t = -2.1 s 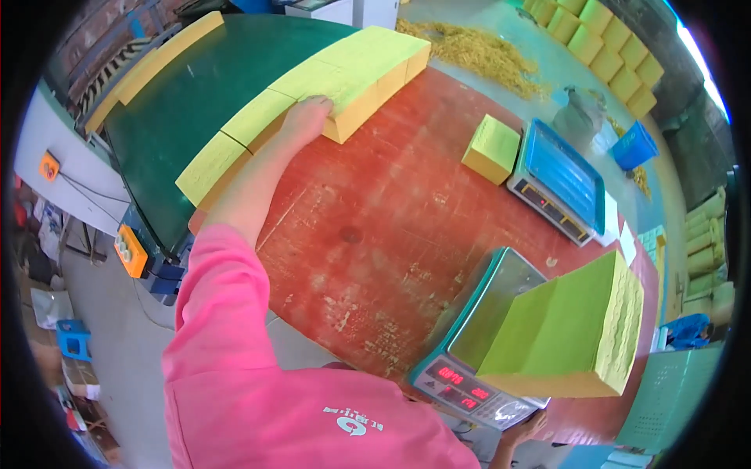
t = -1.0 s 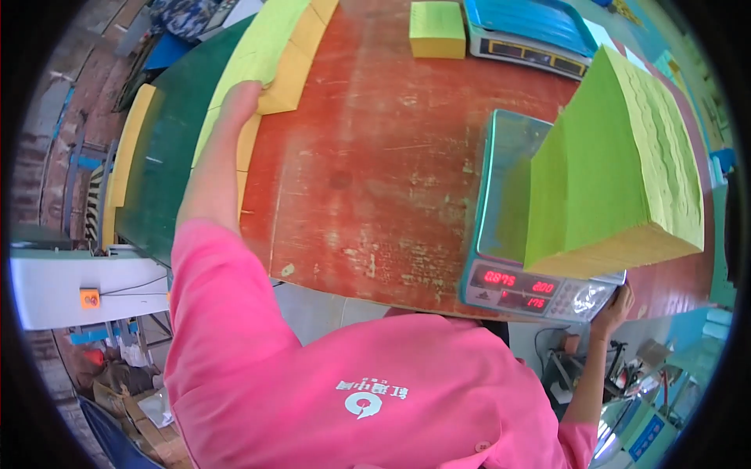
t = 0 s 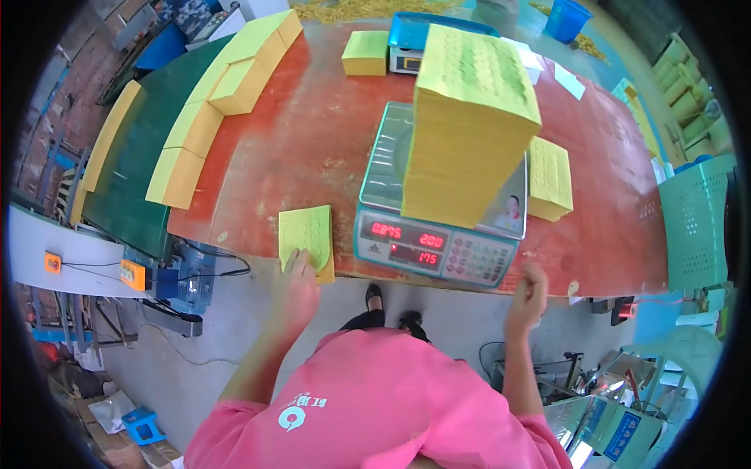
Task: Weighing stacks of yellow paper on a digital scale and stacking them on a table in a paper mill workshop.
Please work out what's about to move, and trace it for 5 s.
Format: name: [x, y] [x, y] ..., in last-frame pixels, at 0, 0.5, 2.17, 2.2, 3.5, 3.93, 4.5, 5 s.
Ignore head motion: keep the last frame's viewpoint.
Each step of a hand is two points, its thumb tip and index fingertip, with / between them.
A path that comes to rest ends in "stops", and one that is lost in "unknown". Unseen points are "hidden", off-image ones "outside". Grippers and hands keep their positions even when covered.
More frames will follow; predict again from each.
thin sheaf of yellow paper: [306, 240] [330, 260] [478, 56] [476, 56] hidden hidden hidden hidden
left hand: [311, 280]/[310, 269] [353, 304]/[347, 292] [433, 36]/[429, 51] [433, 36]/[429, 51] [272, 203]/[275, 208] [291, 168]/[294, 172] [462, 103]/[476, 71] [458, 84]/[465, 74]
right hand: [517, 282]/[522, 271] [360, 290]/[353, 287] [523, 57]/[516, 65] [523, 58]/[516, 66] [575, 225]/[571, 216] [571, 208]/[566, 198] [556, 201]/[549, 194] [557, 208]/[551, 202]

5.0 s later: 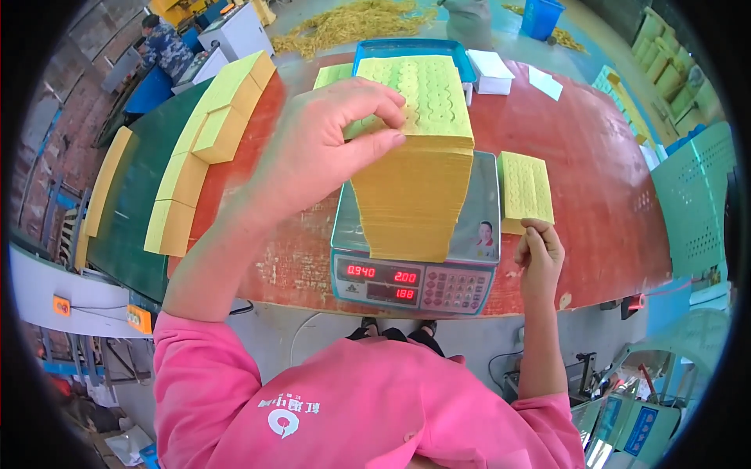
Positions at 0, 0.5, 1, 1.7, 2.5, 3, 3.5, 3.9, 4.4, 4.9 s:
tall stack of yellow paper: [413, 170] [413, 170] [413, 170] [413, 170] [388, 182] [388, 186] [515, 277] [602, 248] [599, 249] [604, 254]
thin sheaf of yellow paper: [413, 98] [311, 96] [275, 259] stops
left hand: [388, 139]/[394, 126] [271, 108]/[273, 104] [261, 290]/[261, 271] [243, 224]/[239, 198] [370, 125]/[378, 139] [346, 129]/[364, 142] [524, 267]/[517, 215] [570, 235]/[570, 203] [563, 272]/[565, 236] [587, 269]/[589, 255]
right hand: [531, 231]/[523, 226] [533, 244]/[525, 237] [537, 230]/[529, 219] [527, 200]/[516, 190] [467, 151]/[436, 154] [435, 262]/[414, 267] [557, 311]/[549, 290] [620, 293]/[632, 271] [628, 295]/[639, 267] [618, 290]/[624, 271]

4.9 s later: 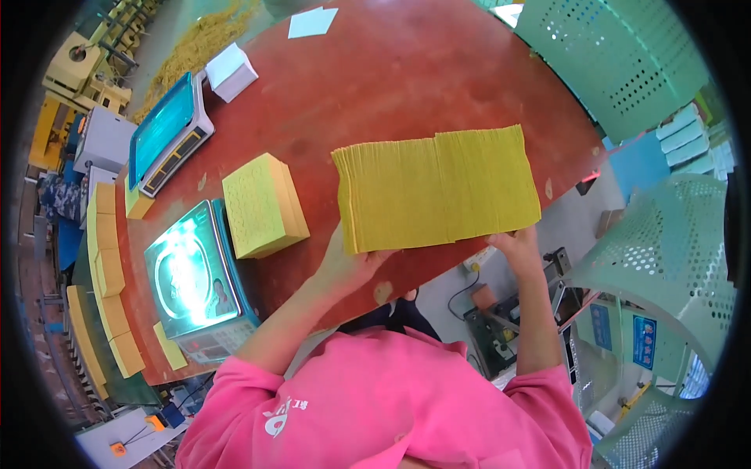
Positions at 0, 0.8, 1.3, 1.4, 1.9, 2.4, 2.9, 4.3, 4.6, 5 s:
tall stack of yellow paper: [437, 190] [421, 204] [418, 207] [420, 205] [409, 161] [432, 148] [413, 115] [528, 26] [508, 25] [508, 25]
left hand: [395, 239]/[389, 218] [371, 210]/[360, 205] [315, 171]/[336, 181] [333, 170]/[351, 177] [369, 216]/[347, 180] [358, 203]/[356, 150] [395, 64]/[395, 48] [501, 10]/outside [557, 102]/[558, 88] [211, 363]/[206, 357]
right hand: [481, 234]/[489, 195] [485, 199]/[493, 203] [513, 192]/[495, 199] [501, 191]/[480, 198] [474, 223]/[490, 171] [485, 187]/[482, 161] [464, 111]/[440, 118] [512, 79]/[514, 85] [434, 43]/[436, 44] [496, 98]/[491, 97]

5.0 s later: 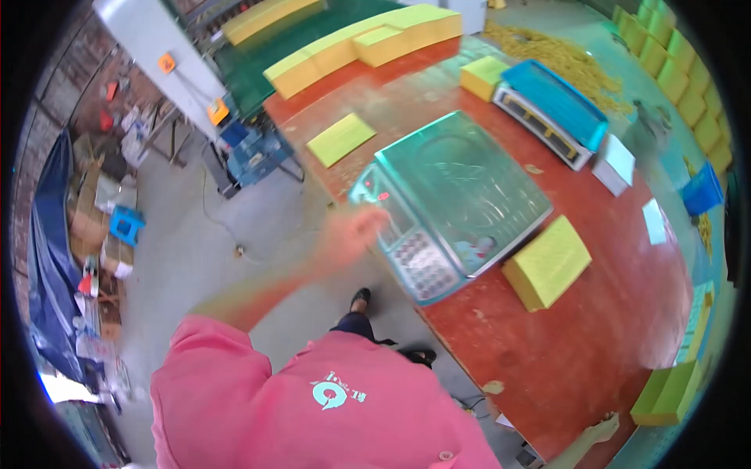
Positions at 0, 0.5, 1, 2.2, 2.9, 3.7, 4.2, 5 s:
thin sheaf of yellow paper: [340, 140] [345, 147] [332, 181] [410, 166] [363, 104] [370, 83] [363, 85] hidden
short stack of yellow paper: [380, 46] [380, 46] [380, 46] [380, 46] [388, 56] [351, 105] [365, 102] [364, 123]
left hand: [384, 231]/[388, 221] [333, 175]/[331, 151] [306, 187]/[310, 188] [326, 100]/[332, 106] [394, 49]/[397, 38] [339, 80]/[354, 84] [341, 89]/[356, 86] [373, 110]/[385, 98]
right hand: [622, 402]/[622, 398] [348, 266]/[346, 261] [326, 214]/[322, 215] [407, 201]/[409, 194] [362, 126]/[362, 124] [373, 92]/[380, 91] [362, 98]/[380, 97] [377, 130]/[388, 128]

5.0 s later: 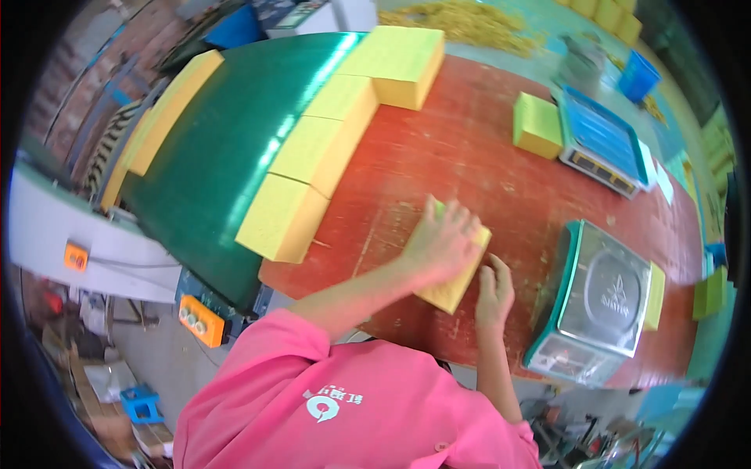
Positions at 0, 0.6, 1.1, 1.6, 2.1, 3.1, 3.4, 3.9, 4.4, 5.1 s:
short stack of yellow paper: [447, 256] [430, 305] [433, 349] [606, 289] [618, 287] stops
short stack of yellow paper: [400, 76] [400, 76] [400, 76] [400, 76] [400, 76] [418, 113] [443, 278] [417, 335] [424, 346] [499, 345]
left hand: [474, 246]/[471, 218] [450, 302]/[438, 265] [420, 341]/[402, 311] [596, 285]/[604, 267] [544, 277]/[534, 265] [434, 124]/[434, 89] [436, 309]/[486, 285] [371, 348]/[364, 323] [406, 365]/[410, 345] [442, 347]/[464, 321]
right hand: [487, 269]/[490, 255] [485, 303]/[483, 287] [461, 388]/[445, 361] [635, 352]/[645, 325] [628, 322]/[640, 299] [447, 284]/[450, 271] [497, 278]/[514, 252] [445, 348]/[457, 313] [455, 359]/[467, 326] [550, 367]/[551, 328]

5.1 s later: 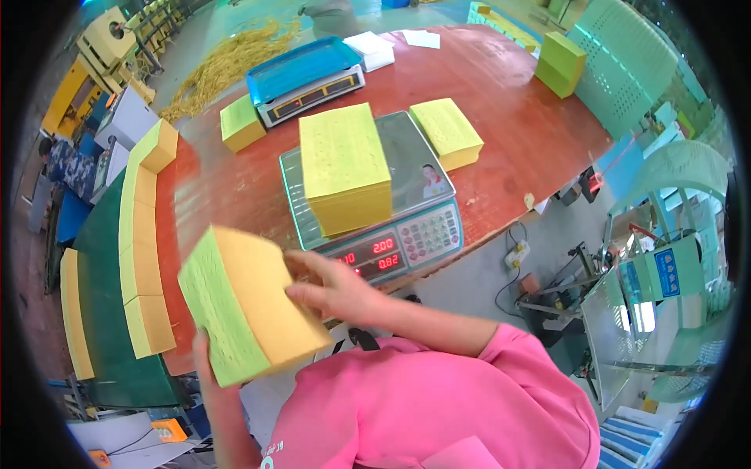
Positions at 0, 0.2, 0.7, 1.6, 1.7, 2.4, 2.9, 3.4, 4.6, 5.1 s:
short stack of yellow paper: [345, 168] [345, 168] [345, 168] [345, 168] [345, 168] [366, 199] [371, 190] stops
short stack of yellow paper: [251, 305] [272, 174] [327, 127] [325, 129] [326, 127] [342, 125] [356, 124] stops
left hand: [200, 331]/[215, 307] [197, 191]/[226, 170] [289, 87]/[301, 97] [260, 115]/[286, 114] [267, 136]/[283, 125] [286, 152]/[312, 138] [222, 272]/[216, 264] [238, 328]/[222, 313] [193, 268]/[183, 259] [143, 153]/[146, 149]
right hand: [291, 291]/[285, 260] [343, 165]/[336, 147] [377, 108]/[365, 110] [382, 119]/[374, 119] [388, 115]/[381, 115] [395, 111]/[378, 111] [504, 181]/[494, 176] [500, 204]/[498, 197] [289, 319]/[283, 316] [276, 306]/[264, 292]

